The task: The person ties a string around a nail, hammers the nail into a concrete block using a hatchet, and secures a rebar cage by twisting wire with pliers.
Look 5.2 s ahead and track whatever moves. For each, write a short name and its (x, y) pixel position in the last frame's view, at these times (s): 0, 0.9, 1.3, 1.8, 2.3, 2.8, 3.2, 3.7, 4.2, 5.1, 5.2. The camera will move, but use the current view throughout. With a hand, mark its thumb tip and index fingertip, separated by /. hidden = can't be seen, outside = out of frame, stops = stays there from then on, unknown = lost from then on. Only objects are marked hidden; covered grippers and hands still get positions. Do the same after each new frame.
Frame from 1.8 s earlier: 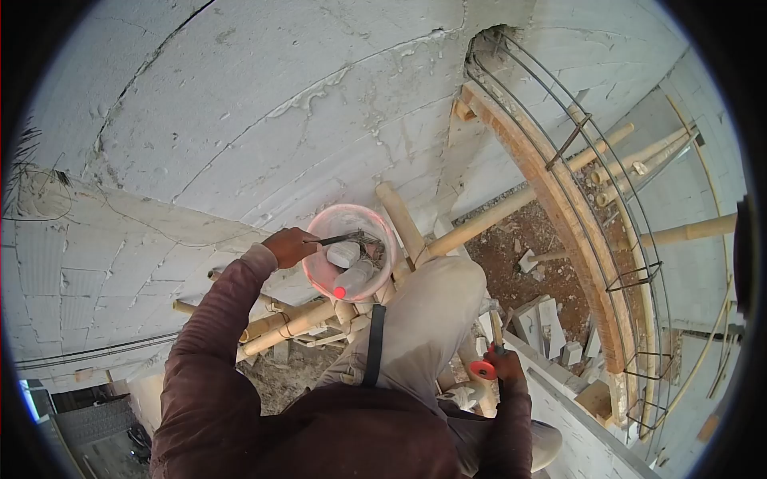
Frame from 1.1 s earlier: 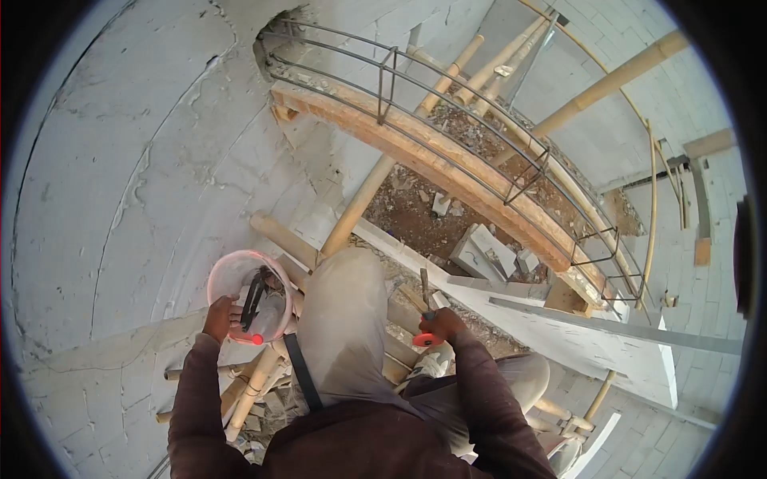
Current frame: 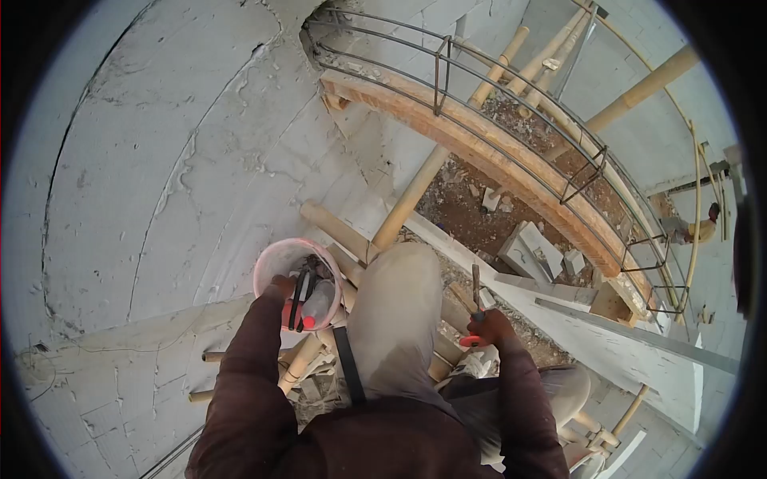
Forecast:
chisel with orange handle: (477, 311) (493, 310) (566, 327) (582, 419) (496, 430) (495, 437) stops
wooden-handled hatchet: (464, 298) (491, 295) (571, 337) (595, 414) (508, 422) (511, 447) (563, 430) hidden hidden hidden hidden
small white block wound with string: (291, 287) (267, 243) (437, 301) (423, 312) (446, 330) (444, 336) (460, 353) (423, 388) (144, 434) (272, 281) (274, 285)
thin white string: hidden hidden hidden hidden hidden hidden hidden (418, 385) (262, 291) (442, 338) (441, 342)
left hand: (293, 284)/(292, 282) (239, 248)/(268, 230) (414, 281)/(443, 277) (416, 288)/(431, 294) (449, 309)/(456, 315) (446, 318)/(456, 319) (455, 329)/(461, 328) (406, 365)/(428, 356) (98, 411)/(156, 395) (268, 283)/(272, 268) (269, 293)/(275, 274)
right hand: (470, 335)/(476, 329) (479, 322)/(486, 323) (554, 349)/(560, 339) (562, 426)/(563, 427) (485, 422)/(480, 428) (494, 437)/(488, 445) (550, 419)/(554, 426) (420, 343)/(405, 307) (383, 246)/(387, 248) (534, 372)/(538, 372) (534, 377)/(539, 379)

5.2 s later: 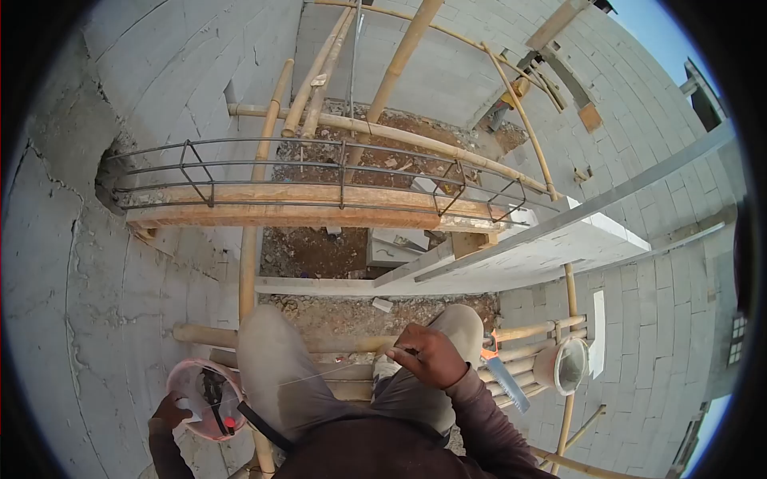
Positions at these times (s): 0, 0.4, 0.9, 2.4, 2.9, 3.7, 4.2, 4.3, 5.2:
small white block wound with string: (189, 408) hidden hidden hidden (211, 403) stops
dark metal nail: hidden hidden hidden hidden (320, 378) (318, 322) (331, 340) (331, 354) (315, 352)
thin white string: (321, 374) (297, 399) hidden hidden hidden (341, 341) (347, 348) (347, 348) (328, 358)
left hand: (190, 416)/(185, 399) (197, 389)/(196, 393) (206, 377)/(205, 378) (209, 396)/(215, 400) (333, 383)/(333, 384) (319, 329)/(329, 328) (330, 349)/(334, 342) (337, 359)/(338, 355) (317, 352)/(326, 350)
right hand: (394, 354)/(402, 352) (360, 390)/(373, 389) (365, 397)/(371, 392) (323, 352)/(329, 355) (322, 355)/(323, 359) (359, 343)/(365, 349) (359, 355)/(362, 350) (360, 344)/(364, 340) (338, 372)/(343, 367)

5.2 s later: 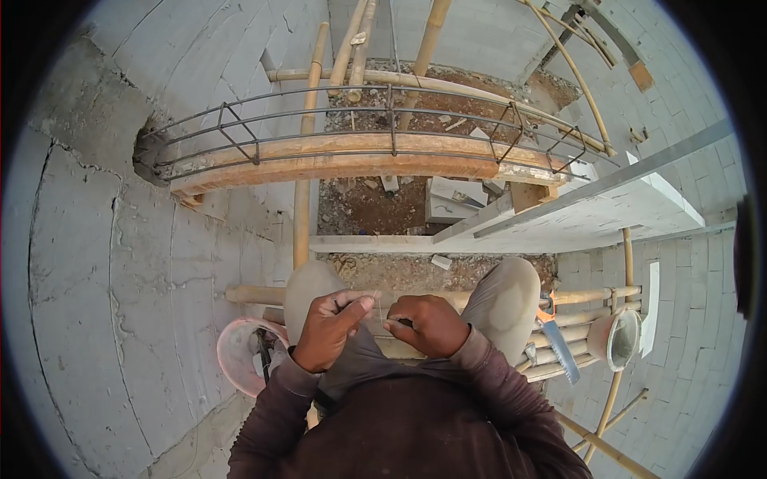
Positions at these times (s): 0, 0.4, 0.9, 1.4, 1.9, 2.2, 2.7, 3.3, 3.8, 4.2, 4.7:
dark metal nail: (366, 304) (384, 317) (380, 315) (377, 313) (380, 328) (382, 330) (373, 323) (360, 323) (345, 309) (384, 294) (403, 298)
thin white string: (380, 311) (393, 314) (405, 312) (415, 309) (389, 326) (392, 329) (384, 325) (388, 316) (387, 299) (410, 296) (408, 301)
left hand: (368, 303)/(378, 303) (385, 316)/(392, 321) (382, 319)/(386, 323) (395, 315)/(397, 319) (386, 326)/(386, 329) (386, 330)/(385, 330) (377, 322)/(379, 325) (368, 322)/(367, 323) (336, 289)/(350, 281) (379, 292)/(389, 281) (397, 300)/(404, 289)
right hand: (390, 326)/(395, 321) (401, 315)/(405, 308) (394, 338)/(398, 330) (432, 315)/(441, 296) (397, 337)/(400, 332) (400, 338)/(402, 331) (396, 333)/(398, 321) (407, 315)/(411, 314) (422, 301)/(422, 304) (424, 304)/(423, 305) (413, 310)/(416, 305)

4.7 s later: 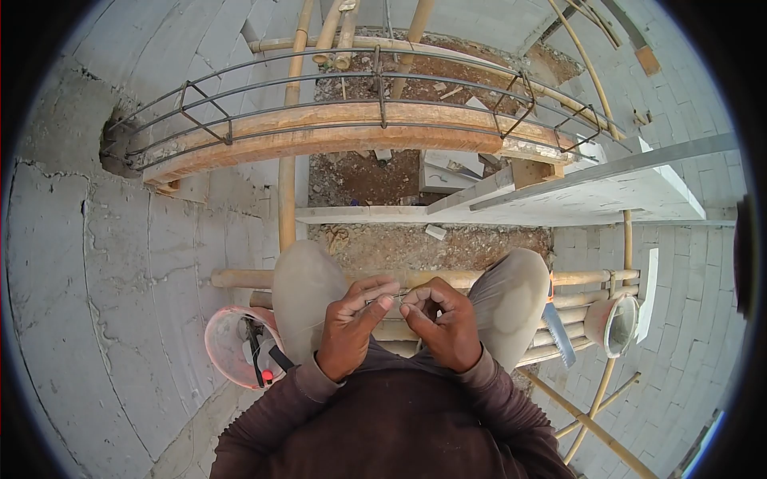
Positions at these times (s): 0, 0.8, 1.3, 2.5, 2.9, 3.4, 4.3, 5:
small white block wound with string: (248, 352) (248, 352) (248, 352) (248, 352) (248, 352) (249, 351) (218, 351) (188, 390)
dark metal nail: (393, 297) (385, 315) (389, 312) (376, 315) (403, 303) (435, 294) (496, 277) (710, 275)
thin white string: (399, 301) (391, 318) (390, 318) (308, 347) (365, 326) (312, 346) (331, 335) (361, 328)
left hand: (386, 300)/(395, 286) (364, 297)/(399, 297) (367, 300)/(395, 303) (366, 303)/(384, 323) (318, 329)/(327, 319) (248, 347)/(245, 351) (212, 352)/(214, 357) (174, 379)/(188, 368)
right hand: (405, 311)/(409, 305) (395, 322)/(384, 297) (407, 315)/(408, 309) (375, 330)/(380, 316) (395, 304)/(398, 299) (435, 299)/(440, 290) (503, 277)/(502, 271) (709, 243)/(705, 238)

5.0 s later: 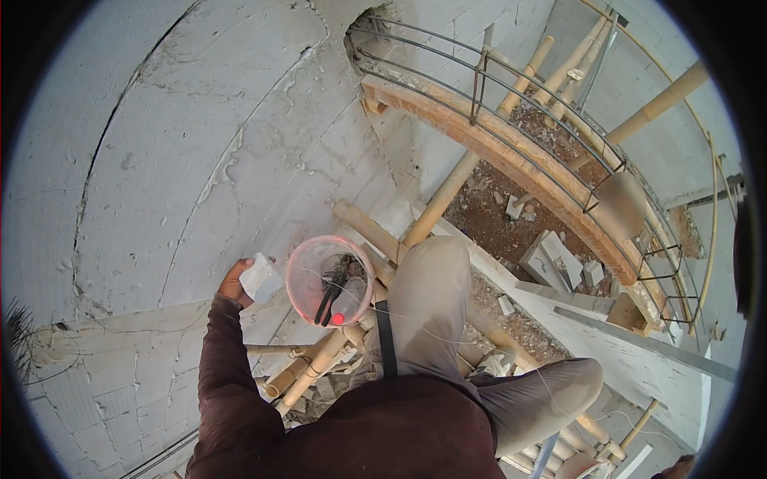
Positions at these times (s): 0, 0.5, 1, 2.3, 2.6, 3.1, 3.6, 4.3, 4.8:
small white block wound with string: (260, 278) (314, 260) hidden hidden hidden hidden hidden hidden hidden
thin white string: (479, 345) (581, 414) (622, 436) hidden hidden hidden hidden hidden hidden
left hand: (253, 259)/(272, 260) (308, 258)/(306, 242) (329, 263)/(329, 255) unknown

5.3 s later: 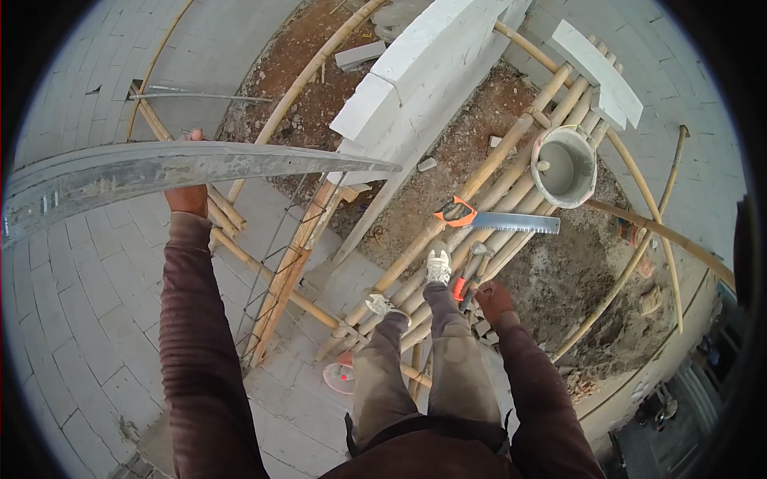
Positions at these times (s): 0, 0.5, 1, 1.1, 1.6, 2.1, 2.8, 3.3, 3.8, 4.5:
wooden-handled hatchet: (478, 269) (478, 269) (478, 269) (478, 269) (478, 269) (489, 264) (507, 255) (518, 197) (460, 147) (439, 136)
dark metal nail: (194, 133) (289, 211) (402, 174) (413, 173) (407, 160) (403, 143) (398, 125) (399, 122) (421, 109) (415, 100)
thin white string: (374, 285) (394, 270) (426, 200) (436, 202) hidden hidden hidden hidden hidden hidden
left hand: (193, 141)/(198, 131) (288, 206)/(287, 206) (408, 176)/(403, 173) (413, 177)/(410, 175) (408, 164)/(408, 158) (399, 146)/(402, 140) (397, 127)/(398, 124) (398, 123)/(400, 119) (419, 110)/(424, 107) (414, 100)/(417, 98)
right hand: (475, 293)/(481, 293) (482, 306)/(489, 307) (444, 219)/(447, 215) (456, 225)/(459, 223) (479, 293)/(484, 294) (476, 285)/(480, 287) (483, 277)/(485, 279) (498, 210)/(494, 189) (446, 164)/(441, 163) (429, 161)/(427, 162)

